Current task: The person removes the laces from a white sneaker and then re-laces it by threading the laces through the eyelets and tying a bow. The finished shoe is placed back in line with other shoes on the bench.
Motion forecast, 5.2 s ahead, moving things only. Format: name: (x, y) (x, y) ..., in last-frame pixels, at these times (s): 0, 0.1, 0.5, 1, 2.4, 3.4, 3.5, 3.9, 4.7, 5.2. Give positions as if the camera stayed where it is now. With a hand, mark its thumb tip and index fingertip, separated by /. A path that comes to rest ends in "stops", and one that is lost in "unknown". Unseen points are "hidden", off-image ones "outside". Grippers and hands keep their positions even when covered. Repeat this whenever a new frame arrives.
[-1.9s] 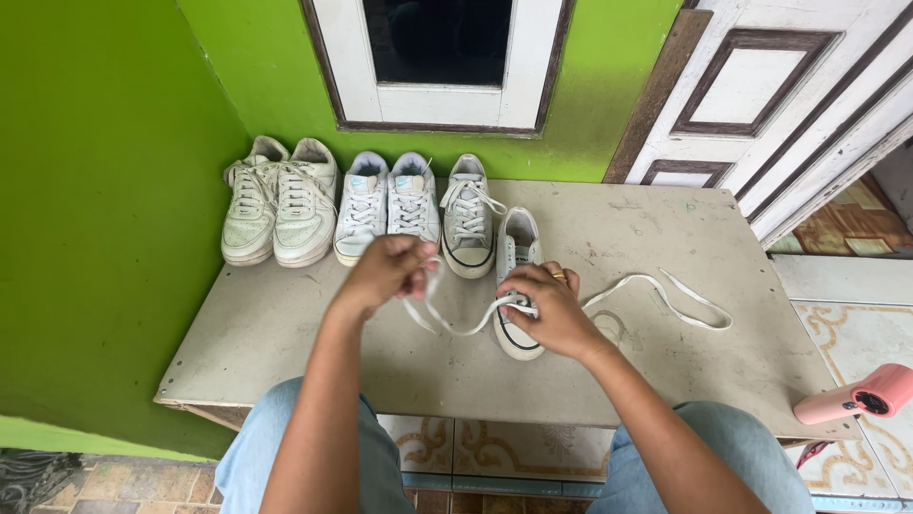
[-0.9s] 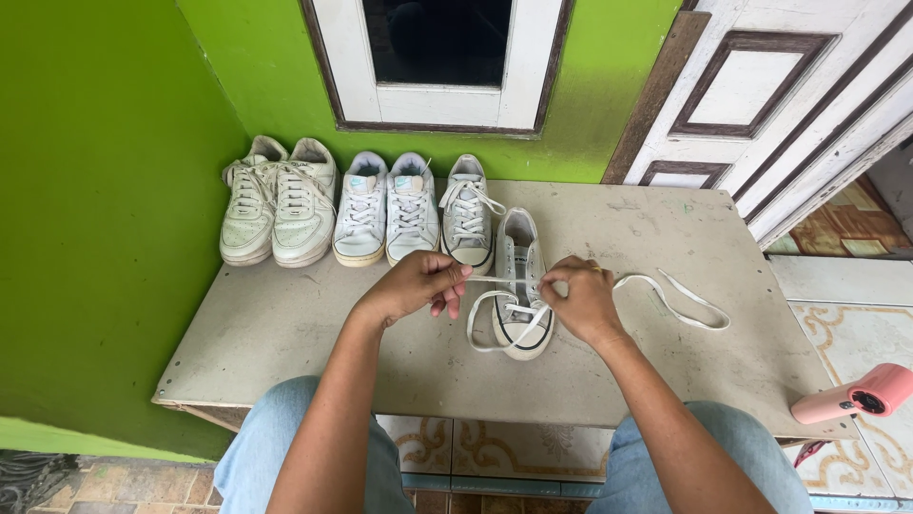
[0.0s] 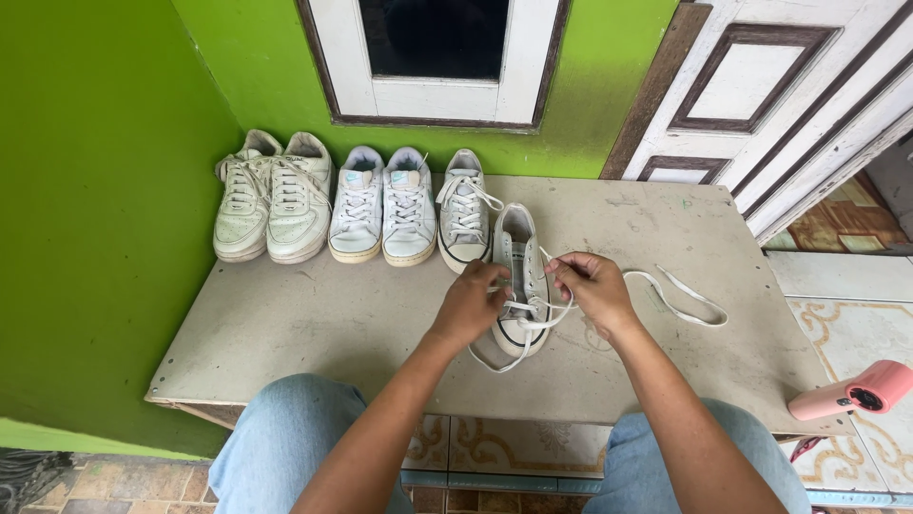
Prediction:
white flat shoelace: (546, 313) (549, 314) (542, 319) (544, 320) (540, 321) (527, 298) (525, 298) (523, 300) (536, 299) (529, 302)
left hand: (510, 287)/(506, 275) (510, 300)/(513, 280) (517, 312)/(519, 303) (518, 302)/(516, 295) (520, 308)/(523, 296) (400, 216)/(400, 213) (363, 206)/(363, 205) (398, 221)/(398, 217) (485, 281)/(479, 275) (435, 249)/(419, 238)
right hand: (554, 266)/(546, 269) (558, 271)/(550, 274) (537, 297)/(534, 302) (546, 294)/(549, 312) (537, 298)/(534, 308) (534, 288)/(541, 298) (533, 287)/(540, 298) (532, 288)/(542, 305) (546, 296)/(540, 300) (551, 304)/(548, 311)

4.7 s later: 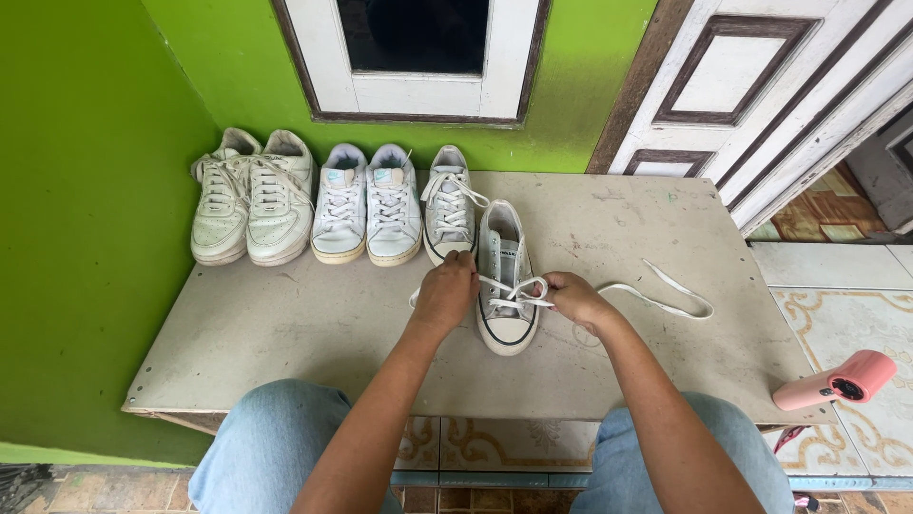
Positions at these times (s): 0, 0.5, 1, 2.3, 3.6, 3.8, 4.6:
white flat shoelace: (526, 296) (519, 298) (522, 301) (528, 302) (552, 275) (558, 293) (571, 298)
left hand: (474, 278)/(468, 272) (423, 246)/(406, 236) (443, 247)/(439, 237) (500, 292)/(496, 284) (483, 288)/(476, 279) (499, 275)/(495, 268) (487, 279)/(499, 275)
right hand: (536, 292)/(531, 296) (541, 299)/(539, 306) (543, 304)/(543, 304) (533, 288)/(522, 286) (594, 238)/(601, 220) (565, 262)/(576, 228) (649, 281)/(656, 273)

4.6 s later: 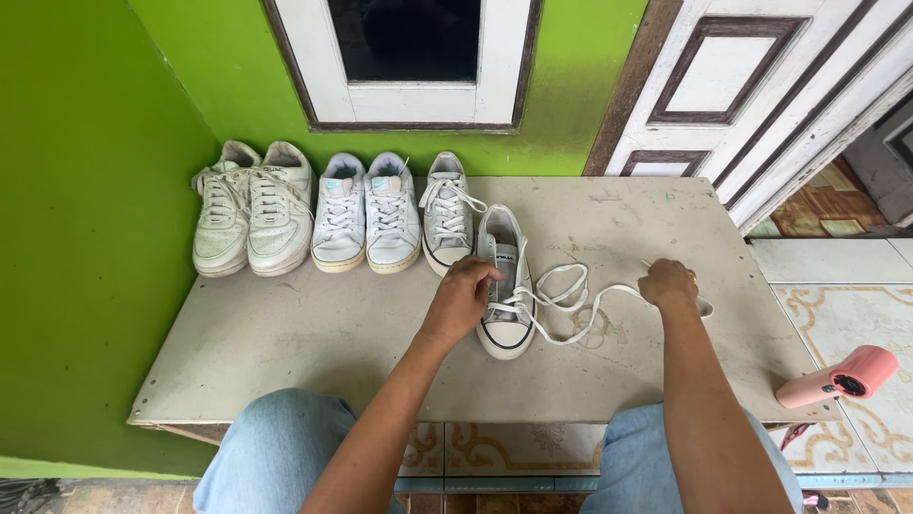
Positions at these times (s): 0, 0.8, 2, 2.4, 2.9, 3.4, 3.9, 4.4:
white flat shoelace: (571, 300) (539, 303) (529, 307) (530, 306) (531, 306) (539, 296) (561, 273) (525, 308)
left hand: (485, 282)/(496, 278) (504, 266)/(508, 261) (475, 284)/(471, 283) (482, 288)/(477, 287) (489, 283)/(480, 282) (488, 284)/(481, 283) stops
right hand: (647, 281)/(654, 272) (528, 266)/(526, 257) (498, 302)/(495, 289) (495, 303)/(494, 291) (496, 294)/(494, 286) (565, 230)/(570, 234) (731, 202)/(744, 212) (505, 287)/(502, 276)

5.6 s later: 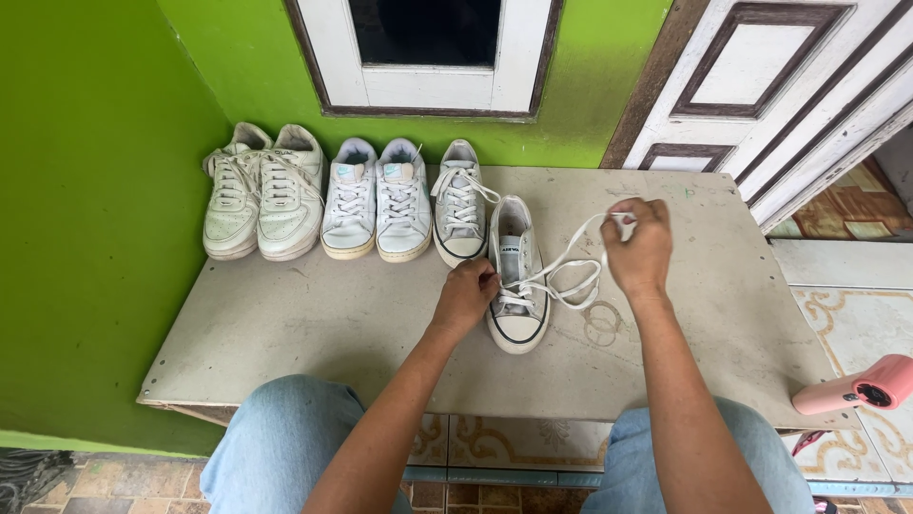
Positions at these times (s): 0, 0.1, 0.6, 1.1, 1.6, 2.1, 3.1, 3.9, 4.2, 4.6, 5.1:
white flat shoelace: (562, 276) (560, 286) (548, 289) (547, 290) (529, 288) (534, 287) (561, 291) (545, 296) (541, 298) (541, 298) (549, 300)
left hand: (497, 278)/(492, 278) (500, 277)/(493, 280) (511, 297)/(495, 284) (507, 312)/(492, 299) (511, 310)/(492, 302) (502, 289)/(508, 269) (529, 277)/(522, 288) (511, 290)/(519, 279) (515, 289)/(520, 277) (516, 289)/(521, 278) (515, 283)/(513, 275)
right hand: (610, 223)/(613, 213) (583, 241)/(587, 205) (516, 292)/(511, 276) (517, 288)/(521, 278) (523, 279)/(522, 271) (540, 290)/(541, 282) (582, 233)/(575, 204) (543, 277)/(542, 273) (538, 282)/(537, 278) (530, 282)/(517, 252) (538, 288)/(551, 254)

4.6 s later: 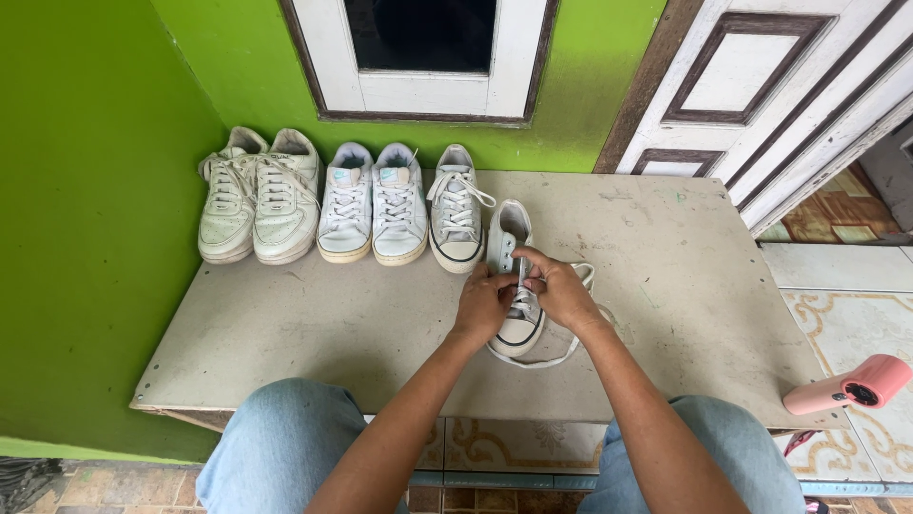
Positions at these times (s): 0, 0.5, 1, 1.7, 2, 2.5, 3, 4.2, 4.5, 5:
white flat shoelace: (536, 300) (545, 302) (531, 292) (517, 290) (514, 279) (512, 282) (527, 291) (513, 278) (520, 285) (519, 283)
left hand: (512, 291)/(517, 280) (511, 285)/(509, 278) (489, 264)/(492, 264) (476, 257)/(479, 262) (433, 236)/(437, 243) (396, 217)/(398, 216) (509, 284)/(500, 278) (474, 263)/(465, 237) (512, 282)/(510, 258) (494, 279)/(491, 269)
right hand: (526, 284)/(513, 255) (534, 290)/(546, 256) (530, 256)/(521, 234) (526, 294)/(517, 251) (537, 290)/(527, 252) (534, 278)/(533, 254) (546, 293)/(545, 267) (542, 305)/(539, 283) (549, 306)/(524, 255) (530, 311)/(528, 270)

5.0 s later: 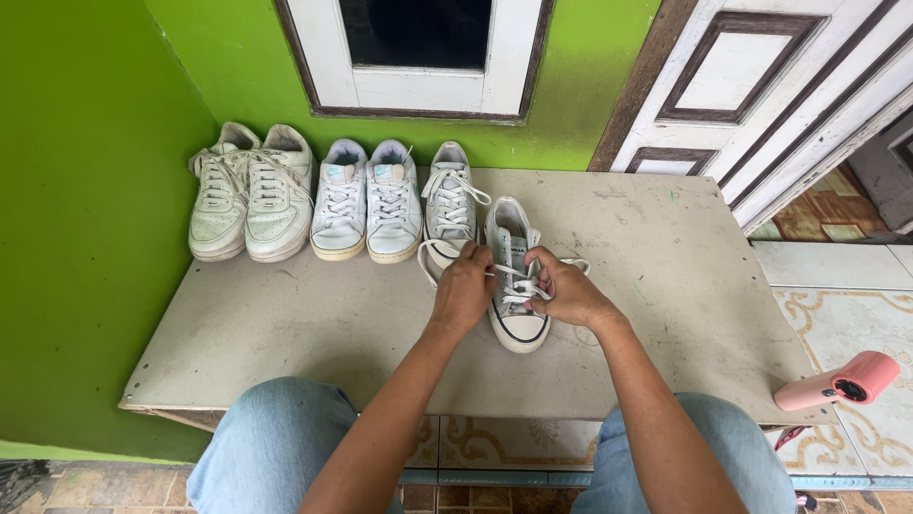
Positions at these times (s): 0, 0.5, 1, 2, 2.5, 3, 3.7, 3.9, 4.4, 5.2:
white flat shoelace: (515, 281) (513, 279) (514, 276) (542, 273) (536, 270) (491, 259) (461, 260) (463, 257) (481, 268) (495, 268)
left hand: (490, 277)/(487, 267) (475, 265)/(467, 250) (472, 262)/(464, 253) (480, 270)/(480, 243) (544, 293)/(547, 291) (429, 203)/(445, 222) (318, 174)/(343, 191) (328, 176)/(353, 192) (446, 224)/(452, 247) (466, 245)/(471, 247)
right hand: (526, 309)/(524, 268) (527, 310)/(527, 269) (534, 312)/(526, 257) (600, 239)/(584, 209) (558, 237)/(551, 204) (541, 262)/(533, 234) (503, 277)/(500, 282) (504, 267)/(499, 275) (516, 260)/(509, 265) (541, 244)/(536, 263)

